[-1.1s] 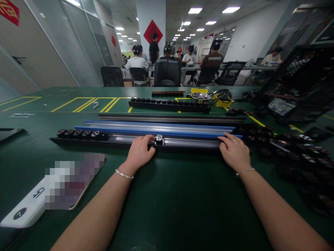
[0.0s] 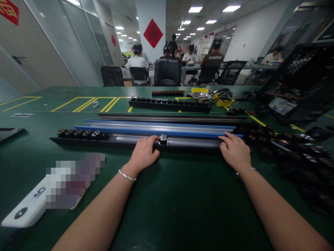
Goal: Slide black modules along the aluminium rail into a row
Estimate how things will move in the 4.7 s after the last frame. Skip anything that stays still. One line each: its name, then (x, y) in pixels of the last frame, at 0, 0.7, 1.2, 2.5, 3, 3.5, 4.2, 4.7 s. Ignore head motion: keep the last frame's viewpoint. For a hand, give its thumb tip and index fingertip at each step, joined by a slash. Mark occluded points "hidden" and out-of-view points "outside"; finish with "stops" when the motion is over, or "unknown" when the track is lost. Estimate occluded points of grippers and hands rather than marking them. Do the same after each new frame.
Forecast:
black socket module: (163, 140) (165, 140) (167, 140) (172, 140) (174, 140) (175, 140) (178, 141) (179, 140)
left hand: (155, 149)/(159, 140) (157, 151)/(161, 139) (158, 152)/(164, 140) stops
right hand: (223, 142)/(218, 138) (224, 142)/(218, 138) (195, 147)/(190, 140) (184, 152)/(176, 145) (187, 152)/(178, 145) (188, 152)/(179, 144) (189, 152)/(181, 145) (191, 152)/(182, 145)

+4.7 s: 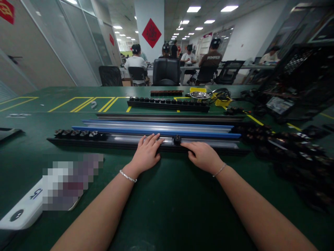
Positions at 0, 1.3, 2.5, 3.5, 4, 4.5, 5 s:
black socket module: (177, 140) (184, 141) (188, 141) (194, 141) (201, 141) stops
right hand: (189, 152)/(181, 145) (194, 150)/(187, 146) (197, 150)/(192, 148) (201, 149)/(198, 149) (197, 142)/(200, 138) (196, 141)/(198, 139) (197, 141)/(199, 140)

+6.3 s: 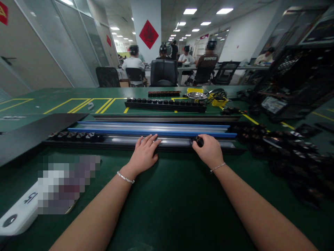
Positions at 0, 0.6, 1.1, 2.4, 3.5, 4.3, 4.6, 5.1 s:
black socket module: (199, 142) (202, 141) (204, 141) (210, 141) (214, 140) (217, 140) (218, 141) (220, 141)
right hand: (195, 141)/(197, 139) (198, 142)/(200, 139) (200, 142)/(202, 141) (205, 142)/(207, 140) (208, 142)/(212, 141) (212, 143)/(215, 141) (213, 143)/(215, 140) (215, 143)/(216, 139)

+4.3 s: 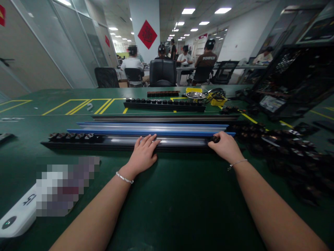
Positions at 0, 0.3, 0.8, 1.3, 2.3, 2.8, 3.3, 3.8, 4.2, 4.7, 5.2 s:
black socket module: (216, 139) (217, 140) (219, 140) (221, 140) (226, 141) (229, 140) (232, 141) (235, 140) (237, 140) (241, 140) (245, 141)
right hand: (211, 142)/(214, 140) (212, 142)/(214, 140) (214, 142)/(215, 139) (216, 142)/(216, 139) (221, 142)/(222, 139) (223, 143)/(224, 140) (226, 143)/(226, 139) (229, 143)/(230, 137) (232, 143)/(231, 136) (235, 143)/(235, 136) (240, 143)/(239, 137)

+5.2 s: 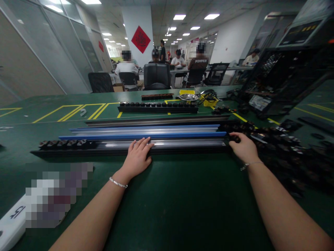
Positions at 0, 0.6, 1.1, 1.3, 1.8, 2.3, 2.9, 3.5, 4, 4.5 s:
black socket module: (235, 139) (263, 135) hidden hidden hidden hidden hidden hidden hidden hidden
black socket module: (85, 144) (85, 144) (85, 144) (85, 144) (85, 144) (85, 143) (88, 145) (90, 144) (93, 143) (96, 143)
left hand: (149, 156)/(154, 145) (149, 156)/(154, 145) (149, 156)/(154, 145) (147, 153)/(151, 141) (91, 136)/(78, 133) (92, 142)/(80, 143) (94, 142)/(85, 143) (98, 143)/(88, 142) (99, 142)/(93, 141) (102, 143)/(96, 140)
right hand: (231, 142)/(230, 136) (258, 137)/(262, 128) (258, 137)/(264, 132) (251, 135)/(256, 128) (210, 139)/(207, 132) stops

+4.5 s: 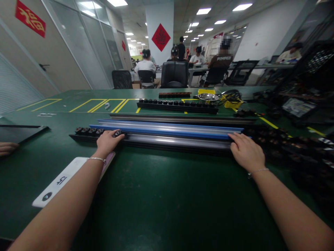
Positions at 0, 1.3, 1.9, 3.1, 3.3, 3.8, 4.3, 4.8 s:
black socket module: (118, 134) (125, 135) (129, 136) (133, 136) (134, 135) (137, 135) (138, 136) (141, 137)
left hand: (123, 134)/(118, 131) (129, 136)/(126, 130) (131, 136)/(128, 130) (137, 135)/(127, 128) (138, 136)/(132, 130) (141, 137)/(135, 131) (141, 136)/(137, 131) (145, 137)/(139, 131)

